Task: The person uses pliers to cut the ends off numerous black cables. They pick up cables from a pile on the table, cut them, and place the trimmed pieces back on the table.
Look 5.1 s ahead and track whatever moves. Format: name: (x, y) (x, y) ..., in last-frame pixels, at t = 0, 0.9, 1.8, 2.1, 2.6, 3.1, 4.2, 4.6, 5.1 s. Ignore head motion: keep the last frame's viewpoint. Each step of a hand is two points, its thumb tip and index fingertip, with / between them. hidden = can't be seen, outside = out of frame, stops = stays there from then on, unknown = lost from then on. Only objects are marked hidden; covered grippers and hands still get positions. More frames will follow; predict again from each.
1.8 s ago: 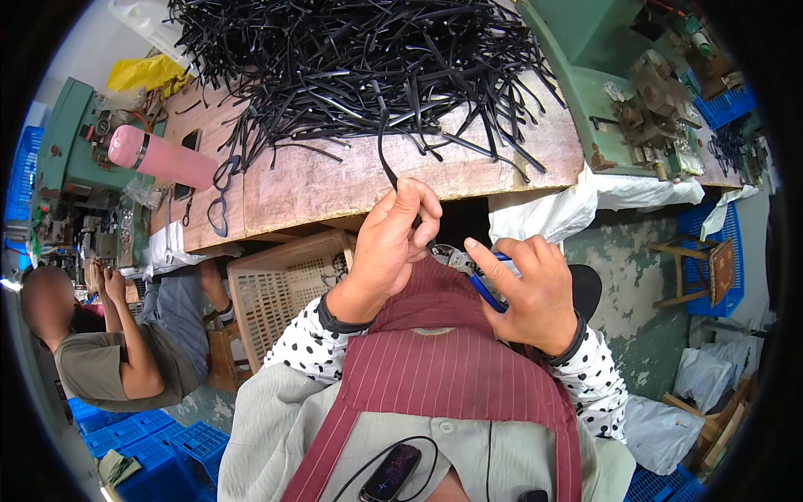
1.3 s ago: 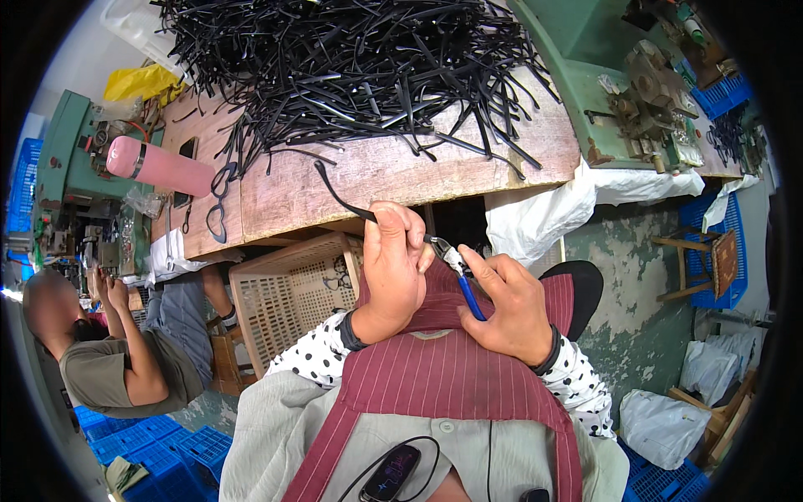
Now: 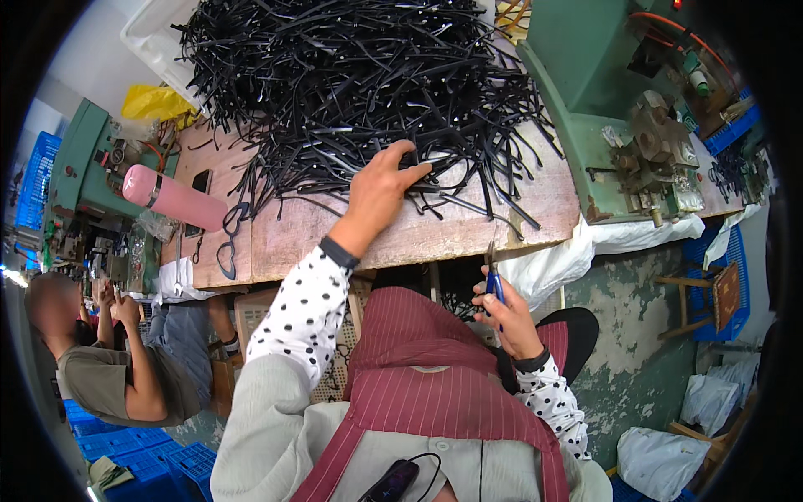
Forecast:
blue-handled cutting pliers: (493, 279) (442, 297) (441, 311) (441, 307) (443, 301) (443, 306) (493, 300) (453, 296) (445, 296)
bunch of black plastic eyeglass arms: (404, 161) (373, 233) (398, 231) (387, 231) (373, 241) (391, 229) (434, 212) (380, 229) (376, 241)
left hand: (398, 180)/(426, 165) (350, 227)/(383, 241) (383, 217)/(402, 248) (373, 224)/(397, 249) (365, 241)/(394, 252) (379, 220)/(401, 239) (433, 217)/(434, 215) (380, 206)/(403, 224) (383, 228)/(402, 237)
right hand: (487, 293)/(485, 271) (439, 340)/(463, 270) (455, 342)/(462, 279) (453, 342)/(462, 284) (438, 351)/(464, 280) (441, 358)/(458, 290) (480, 339)/(488, 287) (450, 344)/(463, 278) (441, 345)/(452, 280)

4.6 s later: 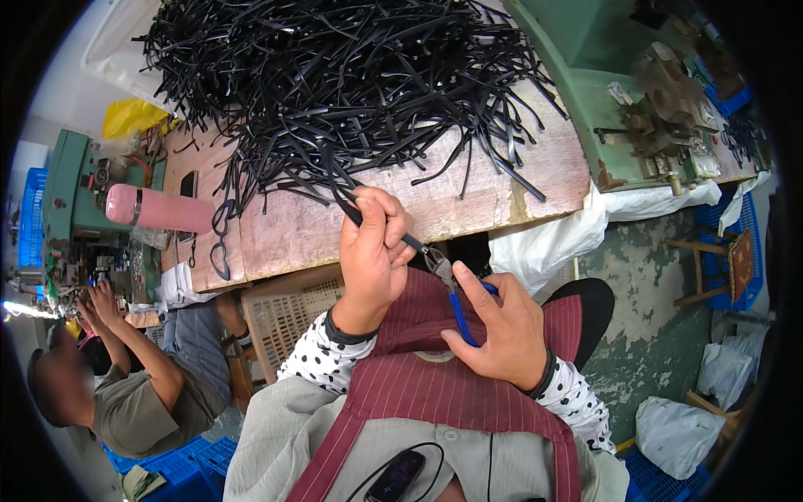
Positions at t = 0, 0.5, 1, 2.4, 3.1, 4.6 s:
blue-handled cutting pliers: (452, 284) (443, 283) (452, 296) (521, 192) (502, 281) (462, 291)
bunch of black plastic eyeglass arms: (361, 217) (356, 233) (392, 212) (449, 201) (463, 223) (384, 261)
left hand: (358, 192)/(387, 209) (360, 218)/(385, 225) (401, 199)/(412, 228) (445, 210)/(451, 181) (479, 220)/(495, 229) (408, 244)/(419, 258)
right hand: (452, 334)/(460, 264) (443, 335)/(448, 267) (471, 325)/(451, 280) (529, 210)/(534, 185) (492, 271)/(499, 248) (456, 316)/(448, 252)

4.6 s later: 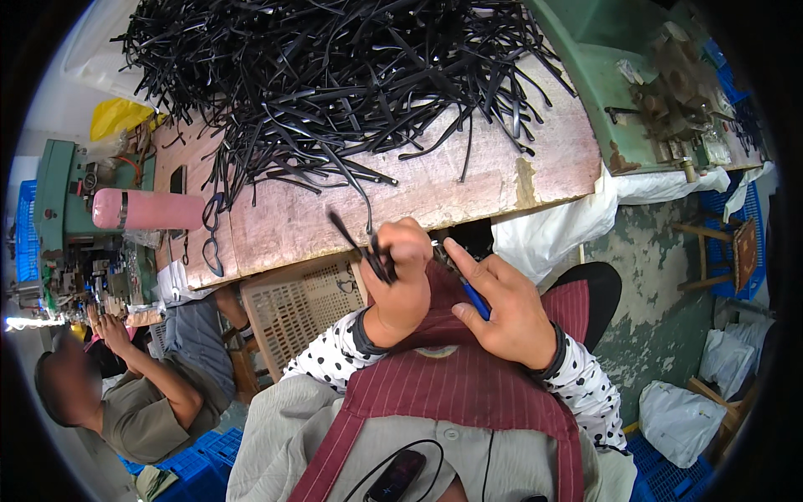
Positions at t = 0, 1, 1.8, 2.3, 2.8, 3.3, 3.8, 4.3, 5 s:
blue-handled cutting pliers: (465, 284) (518, 191) (461, 258) (459, 276) (460, 274) (471, 160) (496, 220) (461, 256) (458, 276)
bunch of black plastic eyeglass arms: (379, 257) (401, 196) (384, 201) (346, 237) (358, 219) (381, 198) (426, 217) (369, 191) (337, 245)
left hand: (404, 239)/(418, 252) (412, 161)/(426, 154) (368, 168)/(400, 206) (353, 229)/(389, 231) (354, 201)/(390, 217) (389, 180)/(384, 177) (440, 211)/(461, 208) (358, 165)/(388, 198) (350, 249)/(384, 240)
right hand: (459, 310)/(450, 242) (512, 212)/(519, 172) (481, 272)/(435, 242) (461, 294)/(441, 237) (463, 296)/(446, 234) (484, 184)/(483, 131) (484, 255)/(479, 202) (479, 270)/(431, 239) (461, 297)/(437, 237)

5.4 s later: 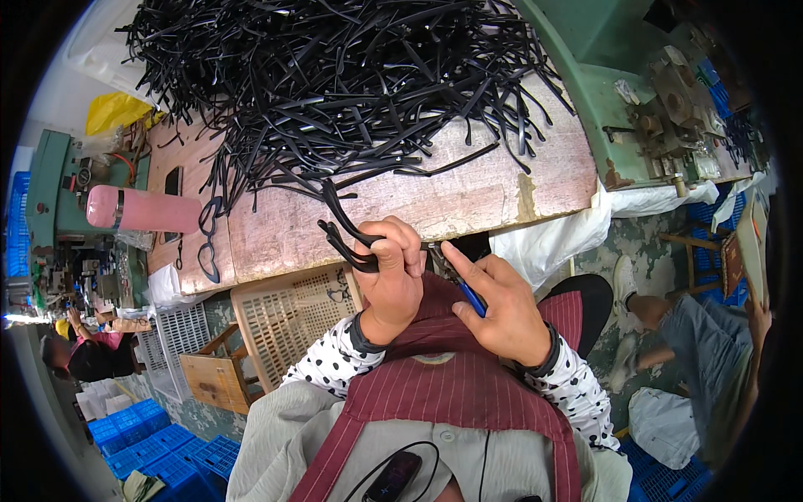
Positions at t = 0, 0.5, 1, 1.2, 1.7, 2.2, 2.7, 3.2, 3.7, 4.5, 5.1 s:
blue-handled cutting pliers: (462, 284) (463, 281) (469, 155) (486, 191) (495, 254) (462, 269) (463, 284) (462, 283) (470, 277) (458, 280) (459, 280)
bunch of black plastic eyeglass arms: (358, 245) (360, 222) (391, 205) (356, 216) (389, 204) (379, 203) (353, 231) (357, 229) (397, 130) (375, 200) (360, 220)
left hand: (379, 248)/(404, 243) (363, 201)/(390, 218) (402, 203)/(393, 199) (386, 200)/(387, 193) (384, 188)/(414, 198) (373, 184)/(402, 215) (367, 225)/(394, 231) (371, 222)/(400, 234) (402, 142)/(385, 135) (373, 182)/(396, 214) (368, 209)/(396, 228)
right hand: (458, 307)/(446, 247) (466, 302)/(450, 243) (496, 175)/(469, 132) (505, 208)/(488, 162) (485, 273)/(483, 211) (479, 283)/(440, 250) (469, 298)/(447, 245) (462, 306)/(449, 243) (467, 298)/(461, 237) (472, 291)/(439, 251) (473, 295)/(442, 247)

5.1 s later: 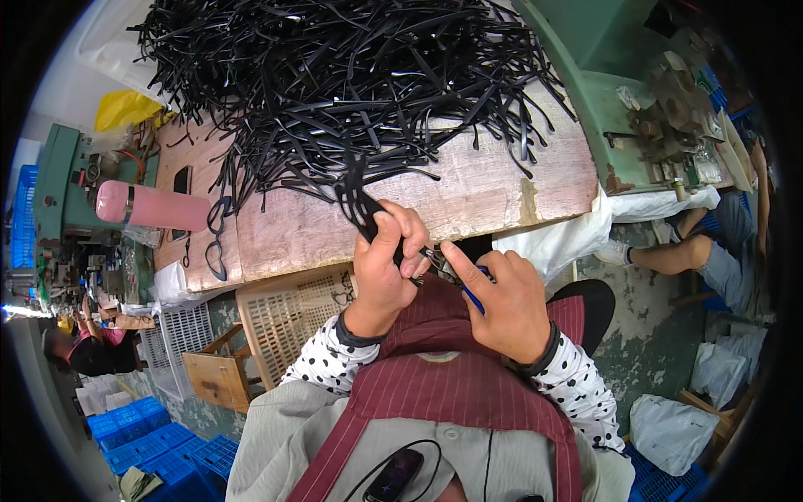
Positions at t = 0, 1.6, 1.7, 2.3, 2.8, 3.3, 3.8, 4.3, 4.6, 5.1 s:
blue-handled cutting pliers: (463, 280) (471, 271) (471, 273) (495, 281) (496, 286) (484, 281) (470, 287) (473, 291) (474, 287) (473, 161)
bunch of black plastic eyeglass arms: (369, 220) (397, 142) (393, 145) (437, 126) (427, 90) (385, 197) (397, 206) (379, 271) (377, 232) (395, 196)
left hand: (376, 208)/(403, 228) (414, 144)/(400, 135) (409, 148)/(395, 136) (443, 138)/(430, 135) (458, 96)/(451, 86) (389, 179)/(411, 202) (402, 194)/(420, 220) (426, 273)/(423, 255) (405, 221)/(414, 232) (410, 198)/(403, 187)
right hand: (476, 295)/(447, 247) (470, 296)/(473, 236) (469, 297)/(470, 238) (484, 300)/(493, 244) (486, 305)/(494, 247) (488, 296)/(475, 246) (487, 302)/(452, 265) (469, 315)/(462, 252) (473, 313)/(463, 252) (482, 174)/(475, 122)

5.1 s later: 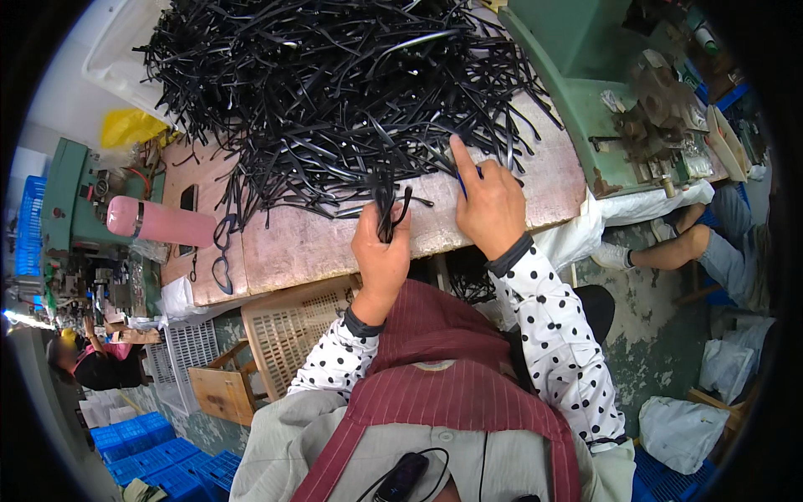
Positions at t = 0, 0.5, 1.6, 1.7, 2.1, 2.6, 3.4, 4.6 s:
blue-handled cutting pliers: (459, 176) (471, 270) (454, 293) (454, 293) (457, 275) (499, 193) (456, 284) (451, 295)
bunch of black plastic eyeglass arms: (388, 213) (403, 235) (352, 275) (365, 285) (346, 240) (360, 230) (366, 217) (352, 273)
left hand: (402, 215)/(395, 205) (415, 226)/(437, 235) (377, 284)/(399, 267) (399, 289)/(406, 268) (350, 227)/(379, 237) (388, 222)/(387, 220) (355, 203)/(383, 231) (375, 279)/(396, 266)
right hand: (469, 187)/(458, 138) (465, 276)/(460, 223) (455, 315)/(436, 260) (454, 314)/(437, 256) (463, 294)/(446, 238) (505, 210)/(503, 159) (472, 292)/(434, 258) (461, 318)/(436, 263)

